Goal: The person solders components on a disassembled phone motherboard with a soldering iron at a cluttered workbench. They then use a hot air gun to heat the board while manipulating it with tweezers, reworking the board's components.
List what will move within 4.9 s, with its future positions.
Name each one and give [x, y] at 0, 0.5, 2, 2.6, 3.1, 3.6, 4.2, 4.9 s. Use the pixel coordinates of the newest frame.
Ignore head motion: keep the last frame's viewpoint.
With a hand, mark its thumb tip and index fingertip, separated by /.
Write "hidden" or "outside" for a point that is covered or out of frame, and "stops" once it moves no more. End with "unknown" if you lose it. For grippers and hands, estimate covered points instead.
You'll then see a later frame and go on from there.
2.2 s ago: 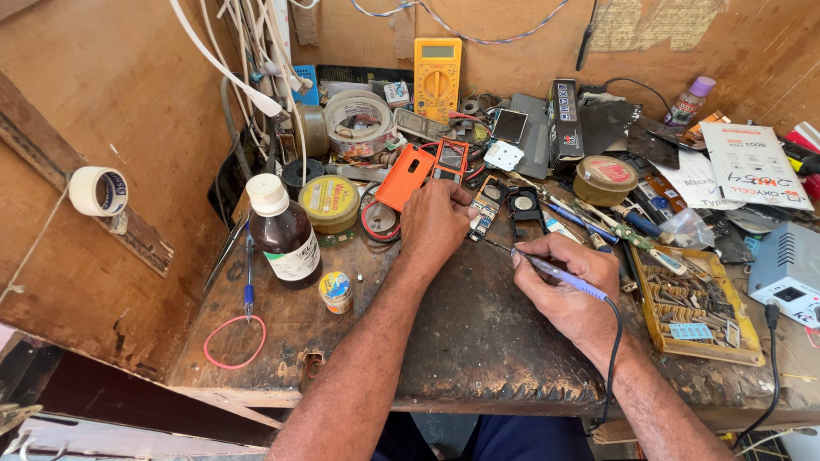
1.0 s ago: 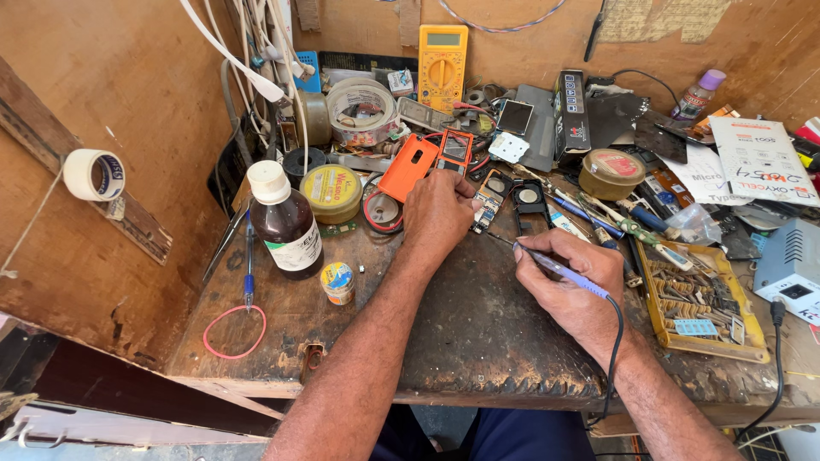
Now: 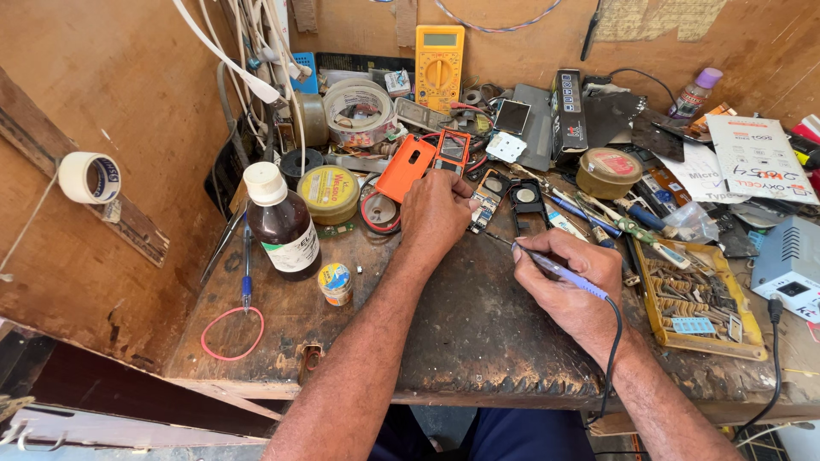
purple soldering iron: [553, 268] [552, 267] [554, 268] [552, 267] [553, 267] [572, 263] [560, 268] [552, 269]
right hand: [517, 255]/[521, 246] [515, 255]/[521, 246] [516, 254]/[523, 245] [516, 255]/[522, 247] [517, 255]/[521, 244] [535, 241]/[542, 236] [521, 255]/[526, 247] [516, 255]/[521, 249]

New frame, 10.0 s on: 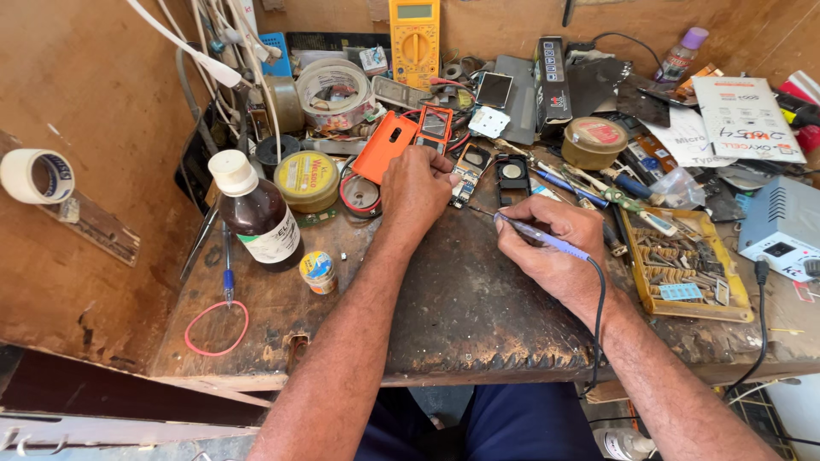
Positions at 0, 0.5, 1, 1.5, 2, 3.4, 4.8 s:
purple soldering iron: [537, 236] [537, 237] [539, 236] [538, 237] [539, 238] [650, 235] outside
left hand: [456, 176]/[447, 171] [458, 176]/[447, 172] [460, 177]/[449, 173] [460, 177]/[449, 173] [461, 178]/[450, 174] [457, 187]/[446, 182] [443, 155]/[433, 146]
right hand: [501, 228]/[505, 219] [501, 228]/[505, 218] [503, 229]/[506, 218] [501, 229]/[507, 218] [502, 229]/[506, 218] [613, 206]/[620, 191] outside

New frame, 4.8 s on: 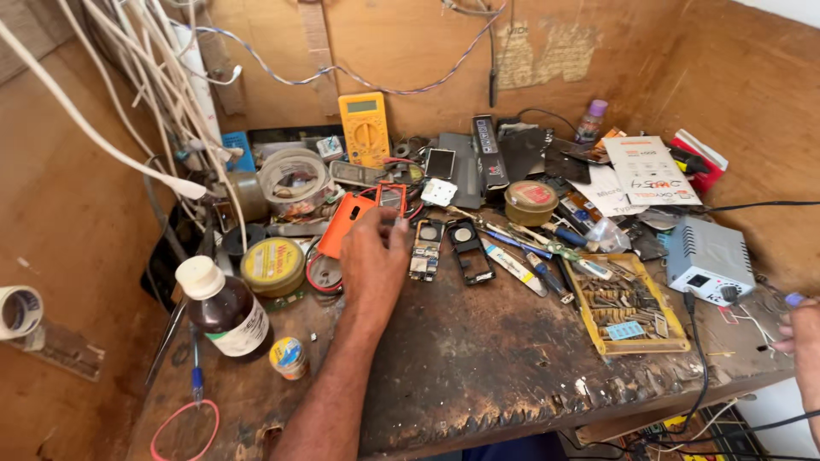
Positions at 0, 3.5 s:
left hand: [402, 220]/[392, 213] outside
right hand: [793, 275]/[780, 289] [455, 207]/[478, 184]

